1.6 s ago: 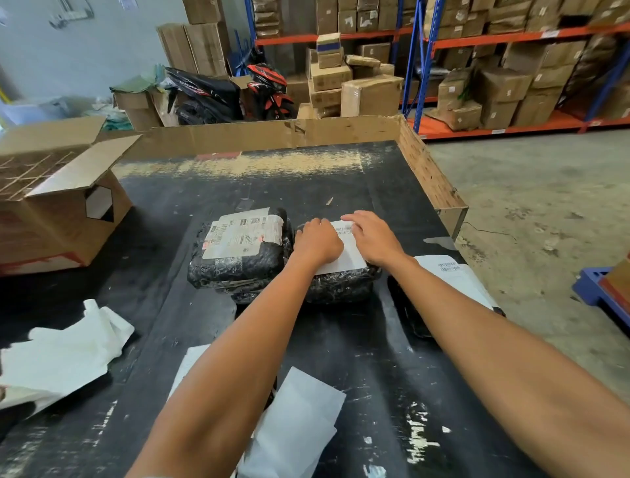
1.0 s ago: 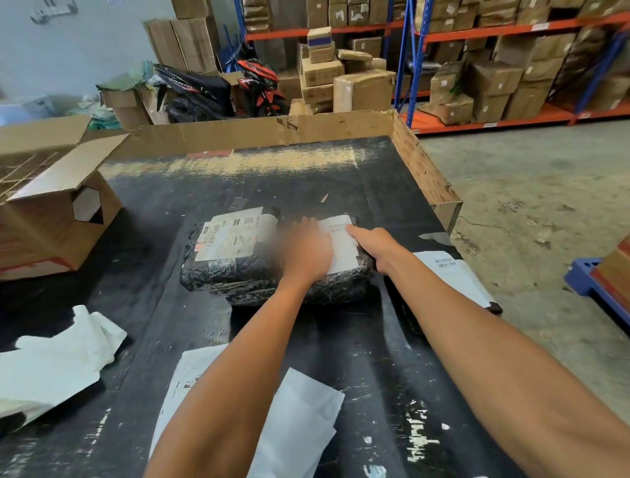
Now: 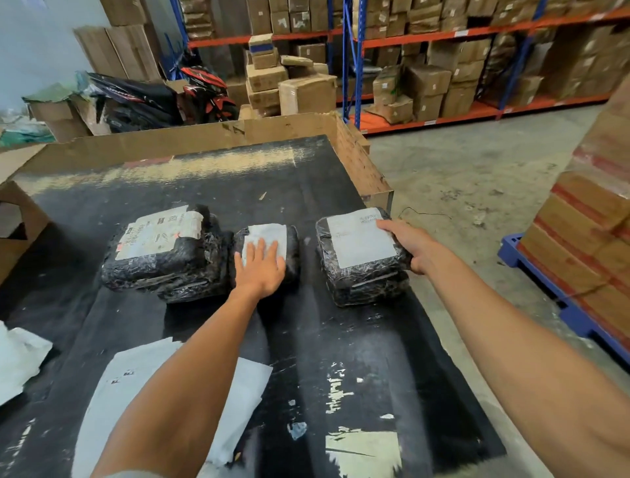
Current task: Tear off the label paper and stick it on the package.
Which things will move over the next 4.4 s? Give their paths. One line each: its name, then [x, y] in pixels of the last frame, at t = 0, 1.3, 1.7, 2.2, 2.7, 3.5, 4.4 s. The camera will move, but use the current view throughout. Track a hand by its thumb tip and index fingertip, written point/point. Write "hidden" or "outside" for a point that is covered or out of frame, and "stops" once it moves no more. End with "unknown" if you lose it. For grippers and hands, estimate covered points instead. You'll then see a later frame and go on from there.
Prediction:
white barcode shipping label: hidden hidden [161, 374] [198, 341] [248, 336] [271, 335] [260, 331]
left hand: [277, 258]/[271, 241] [159, 358]/[165, 337] [148, 369]/[149, 350] [146, 364]/[141, 354] [236, 328]/[236, 318] [275, 308]/[270, 299] [269, 305]/[263, 296]
right hand: [370, 225]/[371, 233] [213, 339]/[211, 341] [173, 360]/[191, 361] [218, 318]/[221, 318] [267, 312]/[266, 310] [301, 288]/[296, 290] [291, 290]/[288, 293]

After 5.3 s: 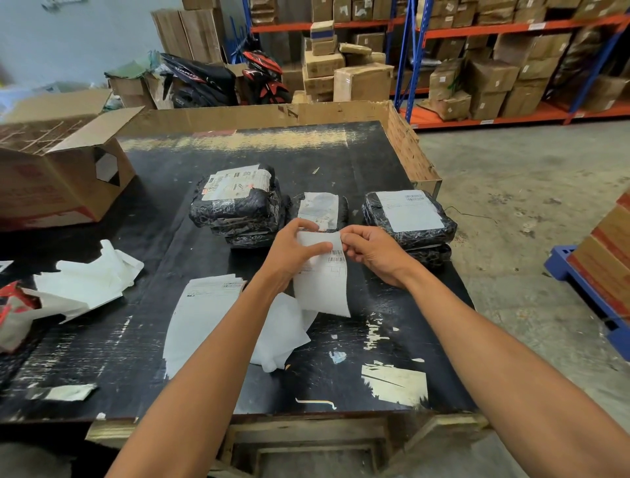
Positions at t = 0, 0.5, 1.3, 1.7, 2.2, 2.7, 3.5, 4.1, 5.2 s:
white barcode shipping label: [322, 272] [353, 267] [334, 223] [307, 207] [293, 190] [294, 195] [339, 235] [324, 195] [319, 207]
translucent white backing paper: hidden hidden [347, 248] [338, 240] [337, 245] [296, 310] [305, 314] stops
left hand: [331, 247]/[319, 232] [338, 223]/[334, 233] [305, 209]/[310, 206] [270, 192]/[273, 188] [256, 174]/[257, 172] [263, 185]/[264, 184] [302, 227]/[305, 231] [297, 198]/[303, 198] [297, 211]/[295, 209]
right hand: [340, 240]/[334, 245] [340, 234]/[336, 239] [358, 244]/[348, 230] [354, 259]/[350, 257] [361, 262]/[360, 268] [331, 297]/[299, 288] [363, 230]/[360, 235] [344, 198]/[338, 199] [336, 207]/[338, 206]

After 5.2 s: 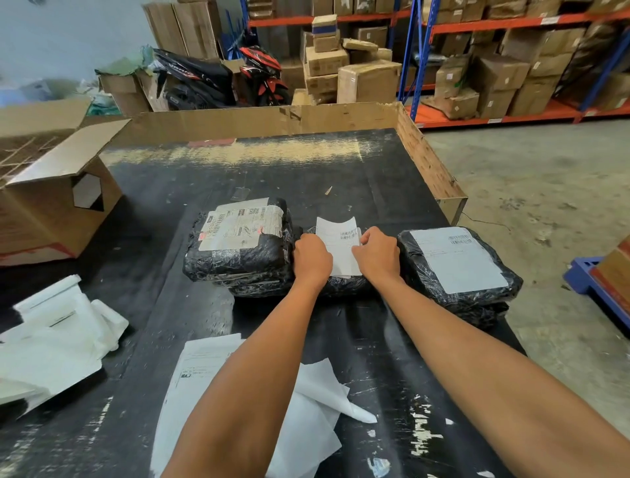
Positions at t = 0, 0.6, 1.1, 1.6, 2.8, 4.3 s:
black plastic-wrapped package: [341, 264] [341, 264] [341, 264] [338, 261] [459, 249] [464, 246]
white barcode shipping label: [340, 246] [340, 249] [341, 254] [339, 253] [451, 235] [466, 235]
left hand: [314, 253]/[311, 249] [316, 259]/[310, 229] [335, 239]/[325, 224] [333, 250]/[316, 233] [358, 301]/[339, 278] [233, 343]/[249, 329]
right hand: [361, 248]/[363, 246] [358, 252]/[363, 238] [357, 241]/[350, 228] [356, 249]/[368, 263] [472, 214]/[472, 224] [299, 339]/[294, 345]

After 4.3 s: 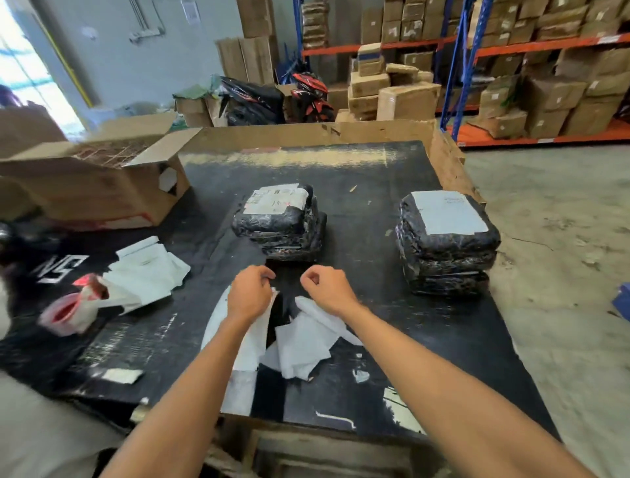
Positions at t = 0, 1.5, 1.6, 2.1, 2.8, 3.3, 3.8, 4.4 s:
white barcode shipping label: hidden [286, 289] [295, 285] [321, 277] [328, 278] [323, 277] stops
left hand: [260, 280]/[273, 274] [243, 298]/[248, 293] [244, 291]/[247, 289] [316, 266]/[319, 262] [334, 264]/[335, 256] stops
right hand: [307, 278]/[304, 285] [303, 274]/[301, 281] [312, 269]/[306, 273] [346, 259]/[339, 260] [357, 259]/[354, 261] [353, 256]/[350, 261] stops

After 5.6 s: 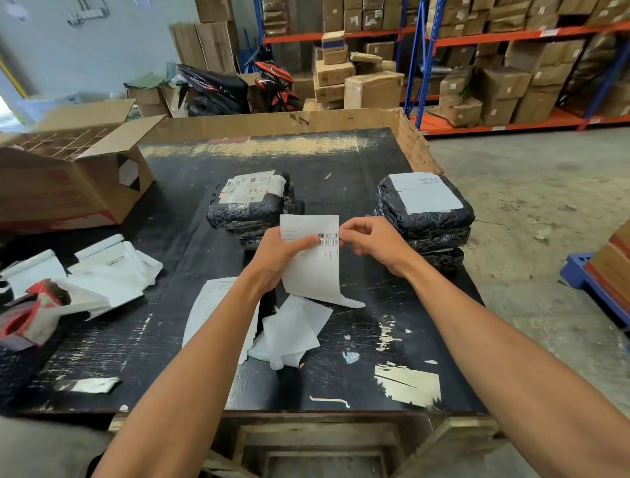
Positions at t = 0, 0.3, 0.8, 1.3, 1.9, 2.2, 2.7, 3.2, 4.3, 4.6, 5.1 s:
white barcode shipping label: [310, 257] [311, 258] [310, 260] [309, 260] [316, 262] [311, 257] [312, 261] [314, 259] [350, 236] [348, 245] [321, 219]
left hand: [318, 241]/[317, 232] [319, 243]/[318, 235] [319, 245]/[319, 238] [319, 247]/[318, 239] [324, 245]/[323, 233] [319, 242]/[320, 233] [320, 246]/[322, 236] [322, 244]/[325, 234] [327, 220]/[330, 219] [331, 220]/[335, 218] [300, 211]/[299, 206]
right hand: [339, 235]/[336, 239] [340, 238]/[336, 239] [341, 242]/[338, 245] [341, 241]/[339, 246] [340, 236]/[339, 243] [341, 232]/[337, 236] [340, 238]/[337, 241] [339, 236]/[339, 243] [347, 232]/[346, 236] [336, 214]/[340, 218] [368, 236]/[357, 229]

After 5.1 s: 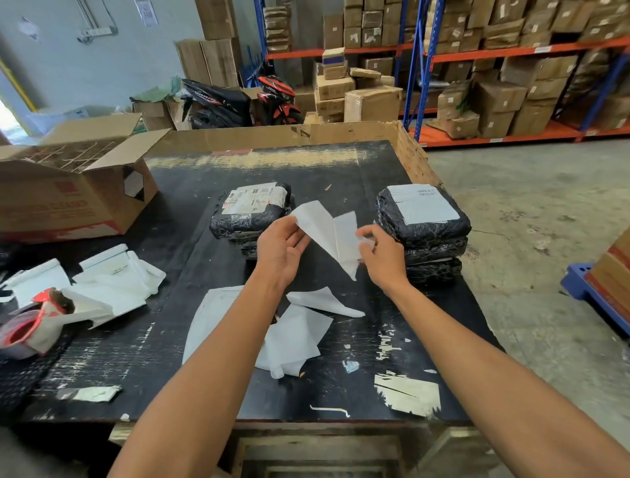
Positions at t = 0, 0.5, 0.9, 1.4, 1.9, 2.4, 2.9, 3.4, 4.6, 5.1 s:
black wrapped package with worn labels: [250, 210] [250, 210] [250, 210] [250, 210] [250, 210] [250, 210] [250, 210] [250, 210] [253, 211] [281, 207]
white barcode shipping label: [321, 229] [276, 190] [285, 219] [324, 236] [325, 224] [266, 195] [253, 192] [254, 197] [259, 204] [293, 199]
translucent white backing paper: [346, 241] [343, 296] [306, 320] stops
left hand: [301, 221]/[300, 216] [250, 198]/[248, 194] [269, 209]/[267, 209] [307, 216]/[306, 212] [302, 222]/[306, 224] [243, 192]/[246, 195] [230, 188]/[235, 191] [225, 198]/[231, 207] [233, 195]/[228, 186] [250, 186]/[250, 177]
right hand: [367, 245]/[356, 239] [367, 290]/[348, 294] [332, 289]/[323, 288] [343, 234]/[338, 231] [344, 216]/[345, 216] [289, 189]/[293, 184] [274, 191]/[281, 183] [279, 193]/[279, 190] [270, 192]/[287, 205] [309, 188]/[309, 197]

